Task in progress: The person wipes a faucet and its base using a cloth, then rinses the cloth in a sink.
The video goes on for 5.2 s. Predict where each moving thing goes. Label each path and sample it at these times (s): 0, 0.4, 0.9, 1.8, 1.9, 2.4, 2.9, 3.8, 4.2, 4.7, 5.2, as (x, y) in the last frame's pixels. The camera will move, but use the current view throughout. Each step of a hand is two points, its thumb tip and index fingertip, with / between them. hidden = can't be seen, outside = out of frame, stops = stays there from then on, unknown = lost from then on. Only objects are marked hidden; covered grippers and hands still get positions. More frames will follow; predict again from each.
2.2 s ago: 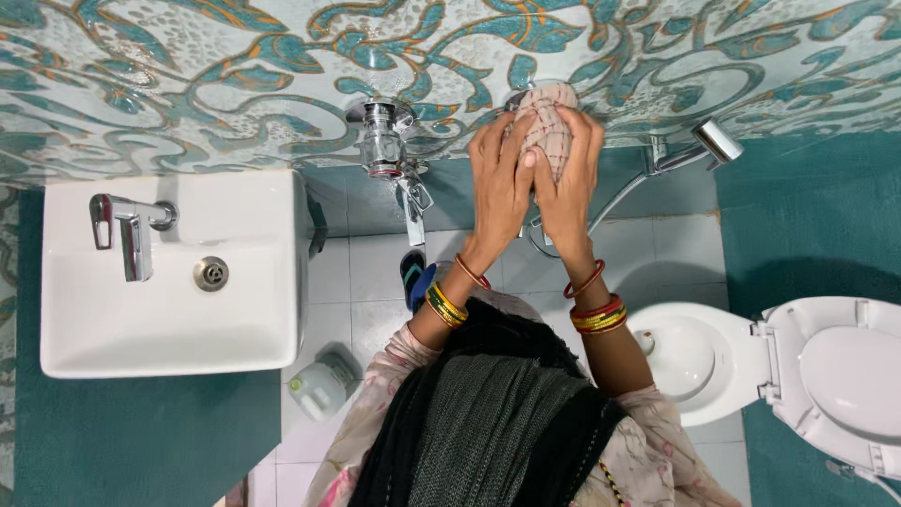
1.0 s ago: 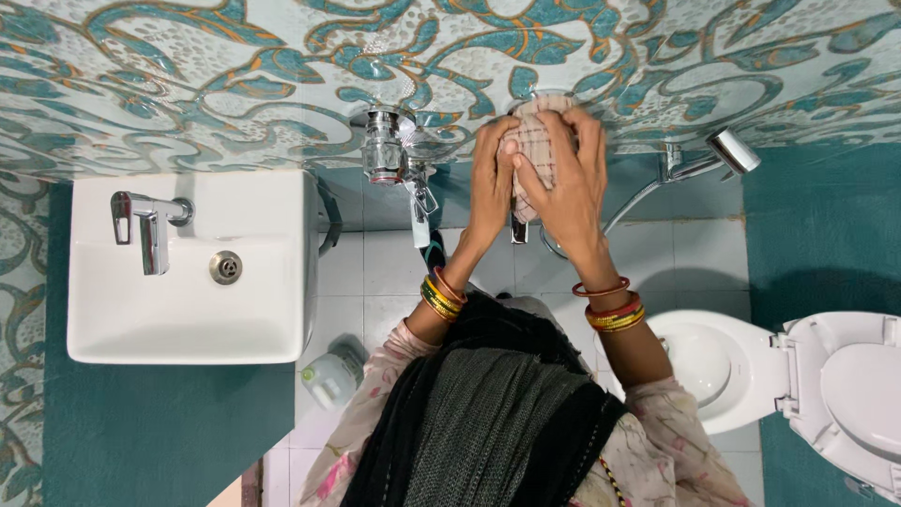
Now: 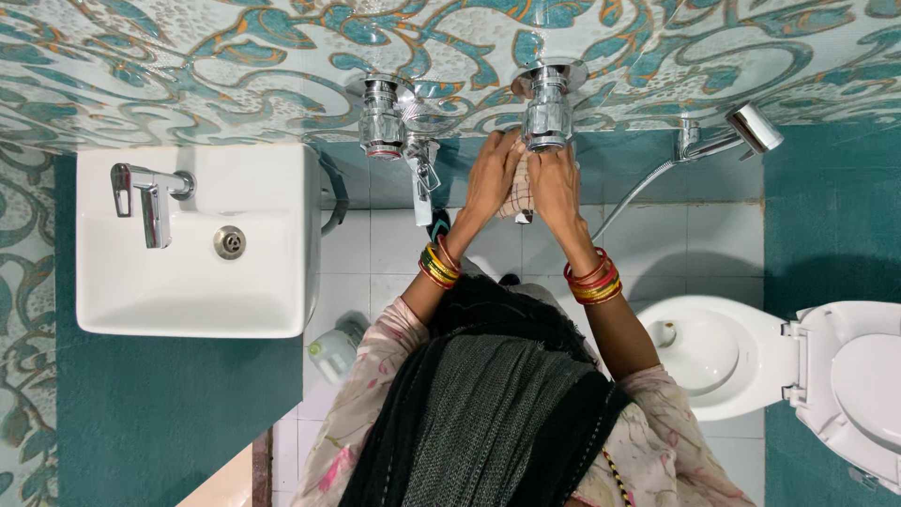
beige checkered cloth: (522, 183) (522, 188) (528, 184) (520, 226) (519, 218) (520, 231) (525, 231) (747, 115) (742, 120) (751, 138) (679, 152)
left hand: (523, 148)/(523, 129) (522, 152)/(519, 130) (527, 151)/(523, 137) (516, 217)/(511, 200) (514, 200)/(509, 189) (513, 205)/(506, 203) (519, 213)/(510, 208) (698, 167)/(724, 109) (710, 166)/(738, 96) (723, 162)/(739, 106) (657, 169)/(660, 144)
right hand: (535, 155)/(536, 147) (535, 161)/(538, 157) (539, 160)/(547, 147) (531, 227)/(533, 203) (532, 214)/(531, 190) (529, 220)/(531, 204) (537, 227)/(536, 209) (718, 134)/(773, 105) (740, 120)/(771, 106) (789, 155)/(765, 142) (676, 170)/(719, 153)

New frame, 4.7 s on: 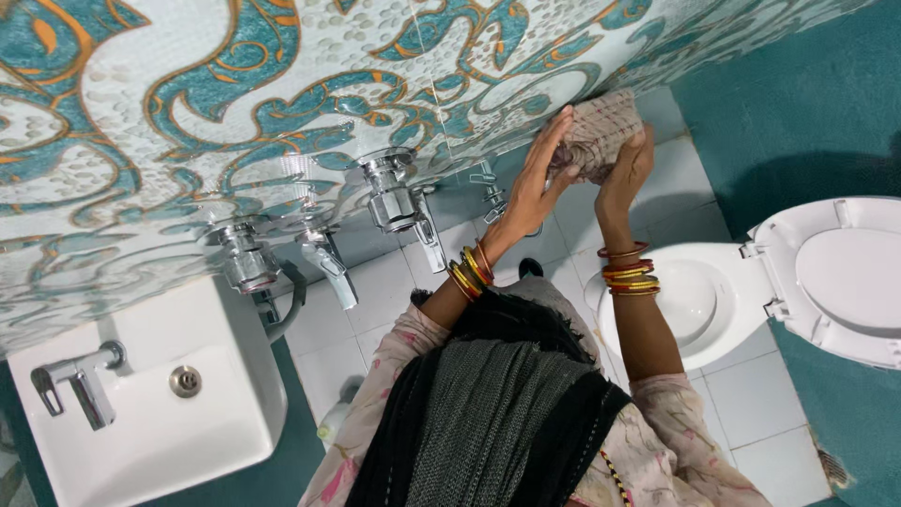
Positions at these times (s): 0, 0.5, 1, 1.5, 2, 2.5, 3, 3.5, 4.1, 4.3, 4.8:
beige checkered cloth: (597, 135) (558, 152) (545, 152) (545, 170) (553, 250) (579, 305) (544, 254) (496, 206) (499, 207) (503, 210) (512, 201)
left hand: (578, 169)/(568, 117) (532, 186)/(526, 162) (552, 221)/(553, 204) (523, 255)/(524, 240) (545, 284)/(532, 265) (564, 299)/(559, 296) (540, 270)/(524, 257) (512, 224)/(490, 213) (504, 217)/(489, 207) (507, 222)/(493, 212) (517, 211)/(496, 198)
right hand: (637, 137)/(617, 128) (562, 169)/(593, 140) (546, 155)/(560, 147) (546, 163)/(547, 147) (553, 244)/(546, 236) (578, 319)/(588, 298) (552, 268)/(552, 246) (498, 220)/(509, 196) (504, 213)/(509, 198) (501, 218)/(504, 206) (511, 211)/(513, 199)

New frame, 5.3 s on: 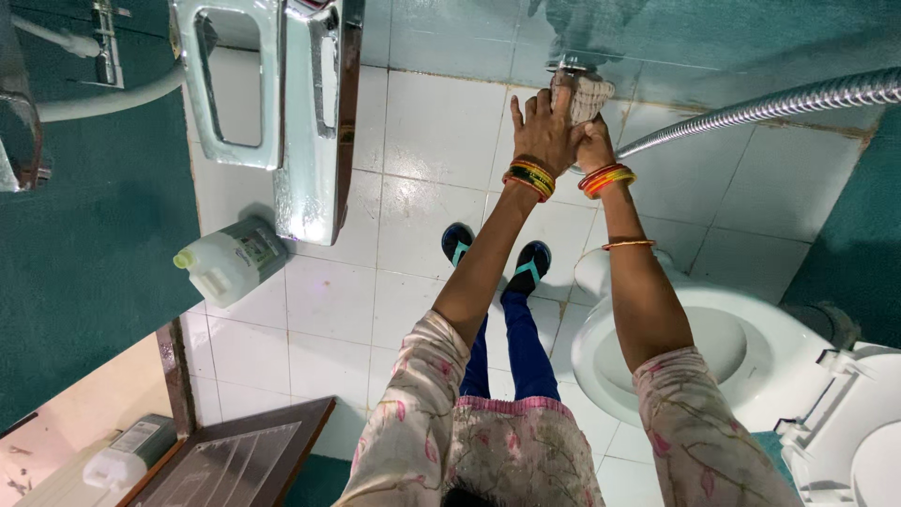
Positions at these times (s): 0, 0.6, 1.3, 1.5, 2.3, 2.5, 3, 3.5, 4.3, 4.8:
beige checkered cloth: (587, 99) (578, 109) (540, 229) (535, 276) (549, 147) (554, 148) (584, 112) (588, 122) (573, 175) (571, 207)
left hand: (586, 127)/(565, 75) (575, 129)/(547, 89) (523, 225)/(513, 211) (509, 255)/(503, 246) (495, 274)/(495, 264) (489, 278)/(489, 268) (499, 277)/(499, 268) (546, 173)/(527, 143) (587, 155)/(573, 98) (488, 330)/(471, 292)
right hand: (568, 121)/(566, 111) (579, 117)/(567, 110) (558, 246)/(561, 218) (548, 274)/(539, 264) (533, 136)/(581, 118) (561, 138)/(569, 127) (585, 116)/(587, 104) (599, 118)/(590, 109) (573, 170)/(551, 155) (573, 228)/(571, 208)

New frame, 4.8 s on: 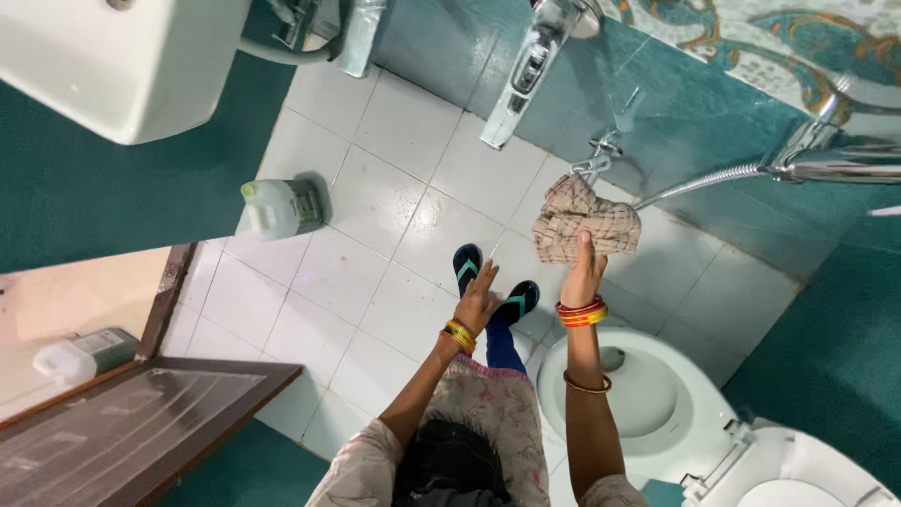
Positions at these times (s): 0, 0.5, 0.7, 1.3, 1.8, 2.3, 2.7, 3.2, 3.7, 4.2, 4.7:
beige checkered cloth: (584, 225) (505, 131) (517, 111) (360, 221) (242, 275) (204, 325) (119, 369) (48, 430) outside outside outside
left hand: (498, 299)/(495, 267) (453, 302)/(451, 271) (425, 286)/(423, 255) (321, 254)/(333, 220) (223, 303)/(238, 275) (198, 374)/(203, 357) (118, 389)/(120, 389) (46, 456)/(53, 456) outside outside outside
right hand: (583, 237)/(582, 229) (494, 97)/(541, 73) (528, 72)/(515, 64) (359, 215)/(359, 198) (252, 288)/(236, 268) (193, 294)/(185, 290) (103, 360)/(101, 344) (40, 411)/(35, 402) outside outside outside

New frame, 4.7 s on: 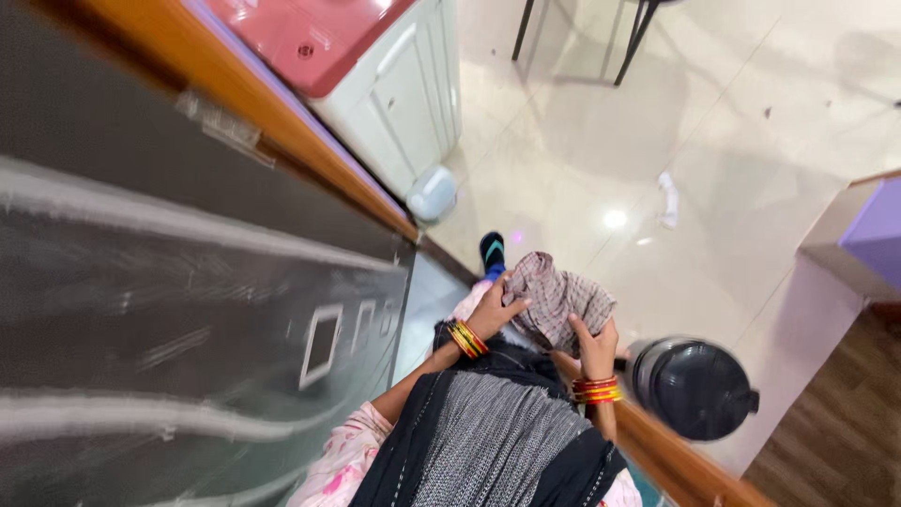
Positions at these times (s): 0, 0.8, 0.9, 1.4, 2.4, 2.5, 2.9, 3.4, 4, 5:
beige checkered cloth: (556, 301) (553, 72) (553, 39) outside outside outside outside outside outside outside
left hand: (528, 303)/(515, 272) (531, 69)/(517, 61) (531, 32)/(516, 30) outside outside outside outside outside outside outside
right hand: (571, 317)/(586, 301) (573, 80)/(577, 77) (571, 44)/(576, 44) outside outside outside outside outside outside outside

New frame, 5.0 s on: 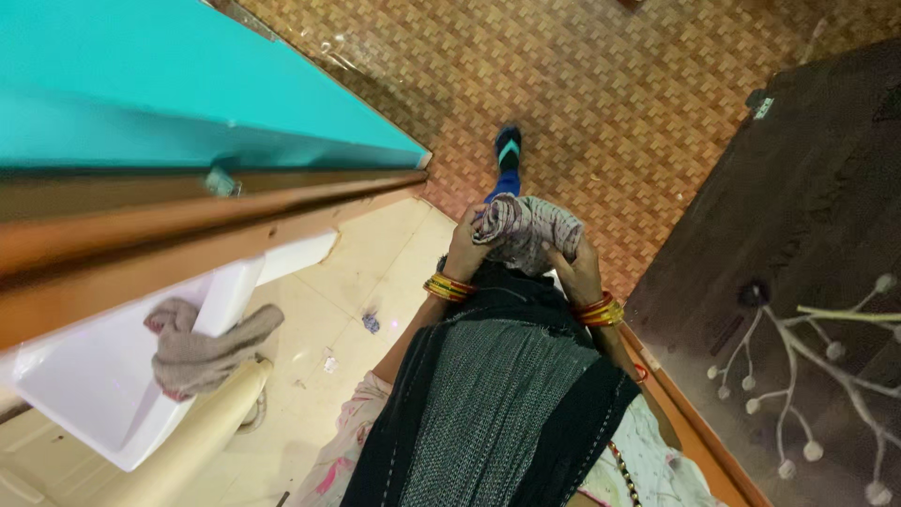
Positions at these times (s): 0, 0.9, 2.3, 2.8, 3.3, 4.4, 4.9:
beige checkered cloth: (527, 232) outside outside outside outside outside outside
left hand: (505, 237)/(495, 209) outside outside outside outside outside outside
right hand: (546, 244)/(553, 225) outside outside outside outside outside outside

